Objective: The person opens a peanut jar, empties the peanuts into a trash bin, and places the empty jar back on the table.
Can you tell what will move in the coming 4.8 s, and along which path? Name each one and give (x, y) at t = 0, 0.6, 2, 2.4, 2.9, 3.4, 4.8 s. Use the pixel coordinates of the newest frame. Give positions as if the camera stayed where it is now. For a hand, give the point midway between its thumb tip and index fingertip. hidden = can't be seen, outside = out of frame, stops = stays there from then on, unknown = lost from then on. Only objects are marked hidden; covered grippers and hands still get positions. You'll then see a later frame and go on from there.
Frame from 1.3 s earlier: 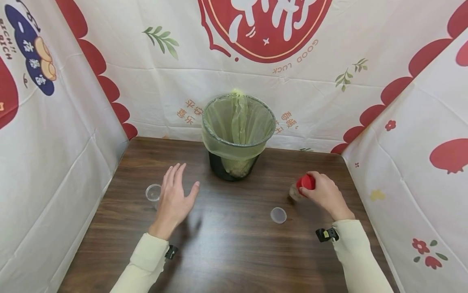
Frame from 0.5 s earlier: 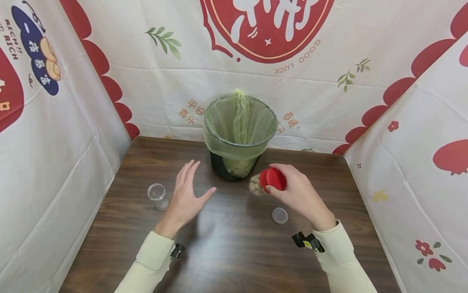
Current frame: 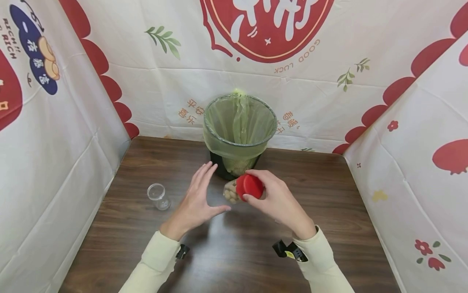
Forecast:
clear plastic peanut jar: (235, 190) (223, 196) (222, 189) stops
red jar lid: (250, 187) (241, 192) (239, 188) stops
left hand: (231, 186) (238, 196) (235, 189) (234, 188) (233, 187) (233, 188) (231, 184)
right hand: (253, 184) (245, 190) (244, 188) (244, 187) (246, 184) (244, 187) (247, 183)

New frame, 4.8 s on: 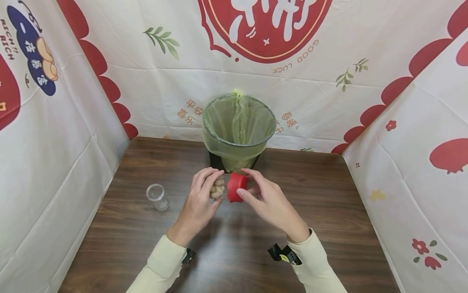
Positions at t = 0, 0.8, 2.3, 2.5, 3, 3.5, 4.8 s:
clear plastic peanut jar: (219, 187) (218, 185) (202, 175) (201, 175) (203, 175) (201, 173) (195, 122)
red jar lid: (237, 187) (247, 183) (301, 174) (301, 181) (300, 199) (299, 203) (301, 206)
left hand: (230, 185) (226, 186) (209, 175) (209, 175) (210, 176) (208, 174) (201, 122)
right hand: (246, 183) (254, 183) (307, 173) (308, 180) (308, 197) (307, 202) (298, 132)

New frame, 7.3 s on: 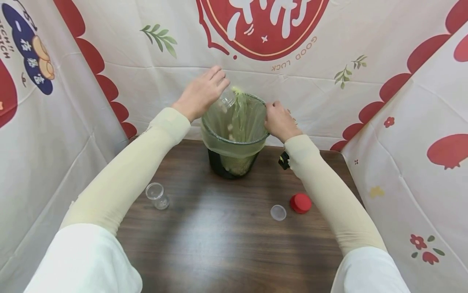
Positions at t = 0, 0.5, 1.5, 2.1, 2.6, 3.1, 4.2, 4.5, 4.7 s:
clear plastic peanut jar: (224, 95) (225, 94) (228, 97) (234, 78) (232, 97) (231, 97) (225, 92) (218, 101) (212, 111)
left hand: (226, 86) (229, 84) (231, 87) (235, 71) (234, 89) (233, 88) (225, 85) (217, 100) (211, 111)
right hand: (275, 111) (274, 111) (274, 111) (275, 111) (274, 110) (274, 110) (276, 111) (280, 120) (282, 126)

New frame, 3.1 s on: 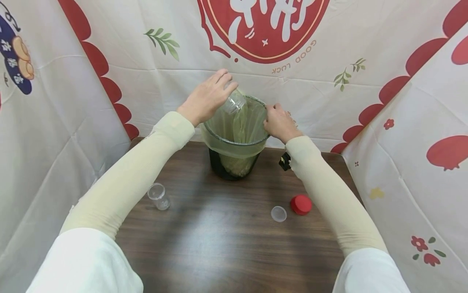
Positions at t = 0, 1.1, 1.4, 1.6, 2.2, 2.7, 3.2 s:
clear plastic peanut jar: (233, 98) (226, 94) (220, 103) (213, 112) (195, 147) (191, 178) hidden
left hand: (235, 90) (226, 87) (219, 101) (213, 112) (202, 148) (200, 177) unknown
right hand: (274, 112) (277, 112) (280, 122) (282, 127) (286, 149) (280, 170) unknown

